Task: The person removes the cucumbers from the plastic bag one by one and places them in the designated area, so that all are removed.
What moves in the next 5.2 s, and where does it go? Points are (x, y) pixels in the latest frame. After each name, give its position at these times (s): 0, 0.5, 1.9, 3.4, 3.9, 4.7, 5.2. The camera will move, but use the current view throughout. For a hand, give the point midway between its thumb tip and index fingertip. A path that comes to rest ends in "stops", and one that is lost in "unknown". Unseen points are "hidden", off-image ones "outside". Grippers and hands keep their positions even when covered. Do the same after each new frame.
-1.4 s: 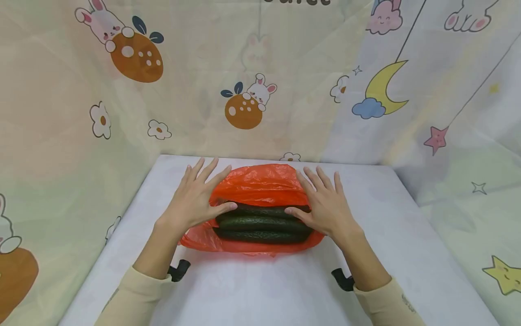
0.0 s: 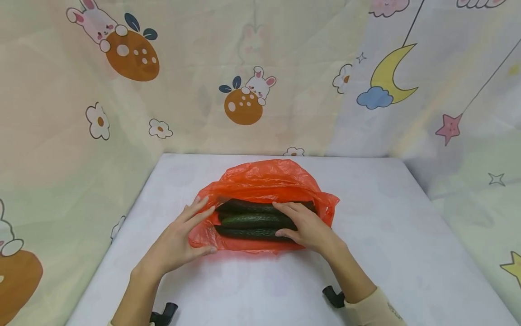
long curved green cucumber: (265, 221) (265, 221) (265, 225) (251, 181) (248, 148) (273, 116) (312, 142)
right hand: (277, 222) (276, 223) (271, 229) (258, 185) (257, 158) (280, 127) (318, 147)

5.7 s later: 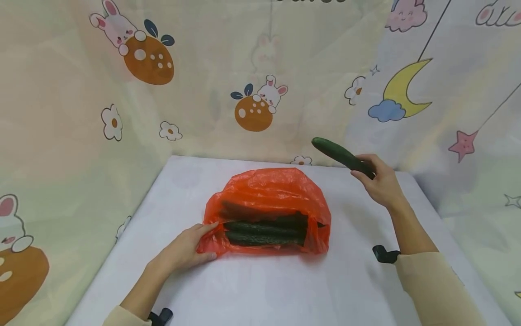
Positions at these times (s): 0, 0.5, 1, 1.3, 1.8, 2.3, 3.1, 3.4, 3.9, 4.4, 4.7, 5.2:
long curved green cucumber: (352, 162) (368, 177) (379, 192) (376, 193) stops
right hand: (357, 166) (375, 180) (378, 192) (373, 193) (372, 196) (367, 186) (340, 180) (330, 177) (309, 186) (284, 200) (265, 215) (251, 229)

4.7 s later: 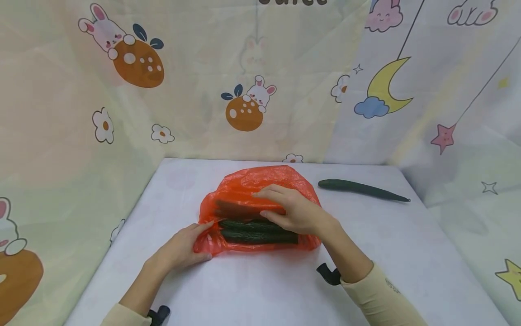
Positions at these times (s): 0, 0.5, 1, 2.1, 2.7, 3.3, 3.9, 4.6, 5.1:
red plastic bag: (257, 201) (260, 198) (261, 201) (262, 202) (264, 202) (264, 202) (265, 199) (265, 191) (261, 210)
dark green cucumber with a stem tip: (261, 237) (261, 237) (258, 238) (262, 241) (261, 242) (263, 235) (259, 223) (244, 217) (246, 188)
right hand: (258, 210) (245, 225) (247, 240) (247, 243) (249, 244) (260, 239) (257, 226) (242, 220) (245, 192)

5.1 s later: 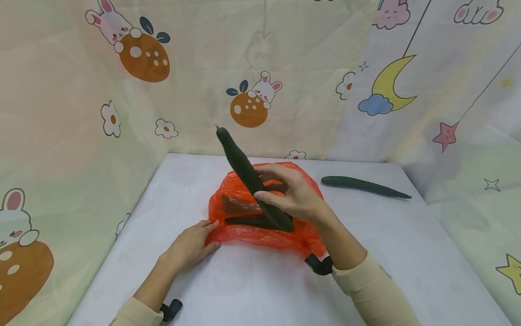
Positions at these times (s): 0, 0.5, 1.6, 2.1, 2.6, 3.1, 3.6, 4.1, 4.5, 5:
dark green cucumber with a stem tip: (254, 183) (288, 146) (354, 173) (360, 185) (369, 194) (372, 197) (372, 198) (375, 205) stops
left hand: (220, 235) (220, 235) (220, 235) (220, 235) (220, 236) (221, 236) (221, 234) (219, 224) (221, 226) (224, 233)
right hand: (254, 187) (291, 154) (352, 174) (358, 186) (362, 193) (364, 196) (363, 197) (358, 194) (349, 193) (343, 191)

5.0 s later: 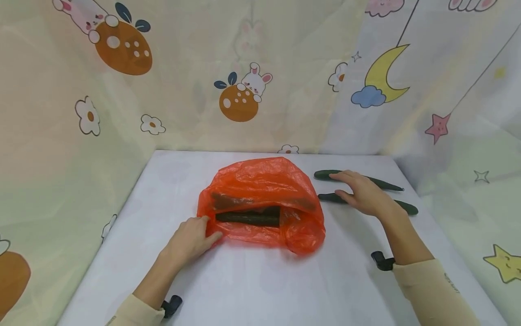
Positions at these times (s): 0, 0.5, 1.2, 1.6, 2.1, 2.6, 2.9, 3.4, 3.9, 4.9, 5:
red plastic bag: (261, 197) (262, 196) (261, 196) (261, 197) (259, 196) (261, 191) (262, 192) (259, 194) (260, 194) (259, 188) (259, 186)
straight dark green cucumber: (256, 217) (256, 217) (256, 217) (256, 217) (256, 217) (256, 217) (256, 217) (229, 221) (229, 219) (235, 216) (237, 216)
right hand: (337, 186) (319, 185) (287, 188) (269, 194) (252, 204) (234, 216) (229, 223) (228, 226) (229, 226) (236, 210) (237, 209)

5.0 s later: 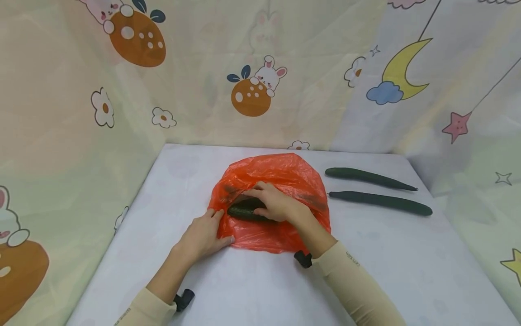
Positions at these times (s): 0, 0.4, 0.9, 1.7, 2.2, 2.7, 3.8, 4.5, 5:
red plastic bag: (271, 183) (270, 181) (270, 182) (272, 185) (275, 186) (276, 190) (273, 185) (262, 199) (273, 202)
straight dark green cucumber: (256, 213) (257, 211) (257, 212) (265, 215) (269, 217) (271, 219) (282, 216) (288, 171) (331, 119)
right hand: (249, 205) (249, 202) (250, 202) (259, 212) (267, 217) (270, 221) (270, 211) (282, 161) (333, 127)

